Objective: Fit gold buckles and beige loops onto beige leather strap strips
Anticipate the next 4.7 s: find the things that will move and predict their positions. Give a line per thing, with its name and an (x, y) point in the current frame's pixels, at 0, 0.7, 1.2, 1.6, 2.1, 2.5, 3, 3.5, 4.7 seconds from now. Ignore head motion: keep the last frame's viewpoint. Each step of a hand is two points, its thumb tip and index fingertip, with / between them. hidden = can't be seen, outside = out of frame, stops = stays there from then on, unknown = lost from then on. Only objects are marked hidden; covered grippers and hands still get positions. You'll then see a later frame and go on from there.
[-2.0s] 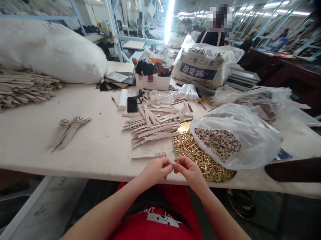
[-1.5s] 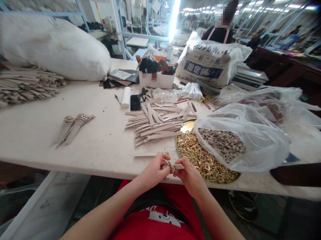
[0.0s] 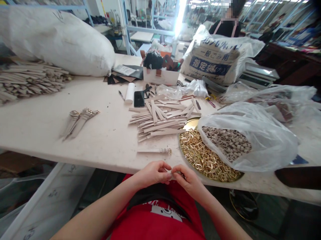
beige leather strap: (168, 173) (158, 155) (154, 156) stops
beige leather strap: hidden hidden (160, 136) (172, 183) (174, 161) (177, 163) (177, 160) (168, 180) (169, 173)
small beige loop: (171, 175) (163, 154) (165, 156) (165, 156) hidden hidden hidden hidden hidden
small beige loop: hidden hidden hidden hidden hidden hidden (225, 140) (189, 169) (174, 172)
left hand: (172, 176)/(172, 172) (159, 147)/(158, 145) (159, 140)/(157, 140) (160, 180)/(168, 176) (165, 166)/(167, 160) (166, 169)/(169, 161) (166, 169)/(169, 162) (177, 179)/(176, 185) (172, 171)/(170, 176)
right hand: (176, 174)/(172, 174) (165, 157)/(165, 153) (184, 152)/(184, 145) (198, 152)/(196, 154) (223, 144)/(223, 145) (222, 144)/(224, 143) (222, 145)/(221, 138) (192, 169)/(189, 164) (178, 167)/(177, 171)

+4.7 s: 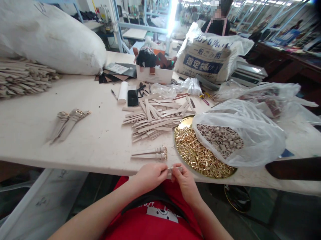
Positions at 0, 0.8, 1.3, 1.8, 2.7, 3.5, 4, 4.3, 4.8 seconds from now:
beige leather strap: (164, 174) (161, 163) (162, 163) (159, 167) (163, 166) (161, 168) (161, 168) (162, 168) (165, 166)
gold buckle: hidden (185, 145) (171, 161) (171, 157) (166, 163) (164, 166) (165, 166) (165, 167) (167, 164)
left hand: (167, 171)/(165, 177) (166, 160)/(165, 165) (169, 160)/(168, 162) (163, 167)/(163, 171) (169, 167)/(168, 168) (165, 168)/(165, 171) (165, 167)/(164, 174) (167, 167)/(165, 173) (172, 168)/(164, 172)
right hand: (173, 167)/(173, 171) (185, 145)/(185, 148) (166, 162)/(165, 160) (174, 156)/(174, 153) (171, 164)/(169, 160) (167, 167)/(166, 161) (169, 165)/(169, 168) (171, 165)/(170, 169) (170, 167)/(171, 170)

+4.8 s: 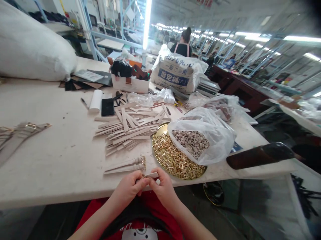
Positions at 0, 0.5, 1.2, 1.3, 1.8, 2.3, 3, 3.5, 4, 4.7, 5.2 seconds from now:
beige leather strap: (142, 178) (144, 181) (137, 182) (135, 183) (134, 182) (133, 181) (134, 187) (134, 191) (135, 194) (134, 187) (124, 173)
gold buckle: (144, 176) hidden hidden hidden hidden (140, 178) (142, 184) (143, 187) (144, 190) (141, 182) (140, 167)
small beige loop: hidden hidden (157, 160) (155, 164) (149, 166) (145, 175) (145, 188) (143, 185) (143, 190) (141, 185) hidden
left hand: (149, 179)/(142, 185) (152, 178)/(152, 180) (152, 170)/(148, 176) (148, 169)/(144, 176) (146, 170)/(146, 176) (142, 179)/(145, 170) (142, 184)/(142, 182) (142, 192)/(139, 192) (143, 193)/(143, 193) (141, 185)/(141, 185) (131, 145)/(130, 144)
right hand: (147, 179)/(149, 181) (194, 142)/(192, 144) (156, 163)/(157, 160) (154, 166)/(155, 163) (152, 165)/(152, 164) (148, 174)/(147, 174) (145, 186)/(143, 183) (148, 180)/(149, 184) (146, 190)/(144, 190) (144, 179)/(140, 178) (142, 159)/(142, 154)

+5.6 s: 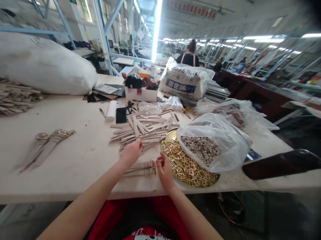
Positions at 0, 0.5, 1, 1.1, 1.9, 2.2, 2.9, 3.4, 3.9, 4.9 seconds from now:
beige leather strap: (142, 145) (151, 187) (154, 191) (156, 191) (154, 181) (155, 178) (154, 178) (152, 176) (150, 177) (151, 184)
small beige loop: hidden hidden hidden hidden (170, 164) (169, 163) (158, 174) hidden hidden hidden
gold buckle: hidden hidden hidden hidden hidden hidden hidden (183, 157) (162, 170) (162, 172)
left hand: (142, 149)/(141, 148) (160, 182)/(162, 182) (160, 188)/(166, 179) (162, 188)/(167, 180) (162, 172)/(162, 178) (159, 174)/(160, 181) (158, 171)/(158, 172) (156, 172)/(156, 181) (160, 172)/(159, 175) (154, 182)/(153, 190)
right hand: (160, 160)/(160, 154) (192, 151)/(191, 151) (205, 152)/(205, 151) (203, 152)/(203, 151) (169, 166)/(170, 163) (171, 163)/(172, 165) (159, 177)/(158, 174) (183, 157)/(182, 159) (161, 172)/(161, 171) (166, 172)/(167, 168)

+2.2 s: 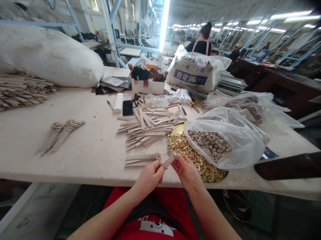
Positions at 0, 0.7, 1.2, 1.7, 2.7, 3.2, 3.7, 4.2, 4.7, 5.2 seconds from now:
beige leather strap: (160, 169) (159, 169) (157, 168) (155, 168) (156, 175) (156, 173) (155, 177) (154, 177) (153, 177) (151, 181)
small beige loop: (175, 156) (163, 166) hidden hidden hidden hidden hidden hidden hidden hidden
gold buckle: hidden hidden (190, 152) (167, 162) (167, 164) (161, 170) (157, 175) stops
left hand: (164, 166)/(165, 173) (163, 164)/(163, 165) (161, 164)/(160, 173) (166, 164)/(164, 167) (159, 174)/(158, 181) (161, 173)/(161, 176) (158, 177)/(159, 179) (156, 177)/(157, 179) (157, 176)/(159, 179) (154, 179)/(154, 180)
right hand: (177, 156)/(178, 158) (164, 169)/(164, 166) (189, 152)/(188, 153) (166, 165)/(166, 164) (171, 164)/(172, 161) (161, 174)/(162, 173) (161, 174)/(159, 172) (161, 172)/(161, 169) (160, 172)/(161, 170) (160, 174)/(161, 172)

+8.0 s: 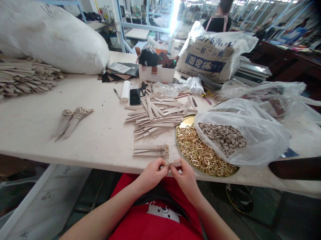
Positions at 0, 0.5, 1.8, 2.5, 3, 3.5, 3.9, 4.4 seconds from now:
right hand: (172, 166)/(173, 169) (173, 163)/(174, 167) (173, 165)/(176, 168) (215, 146)/(213, 144) (220, 139)/(219, 138) unknown

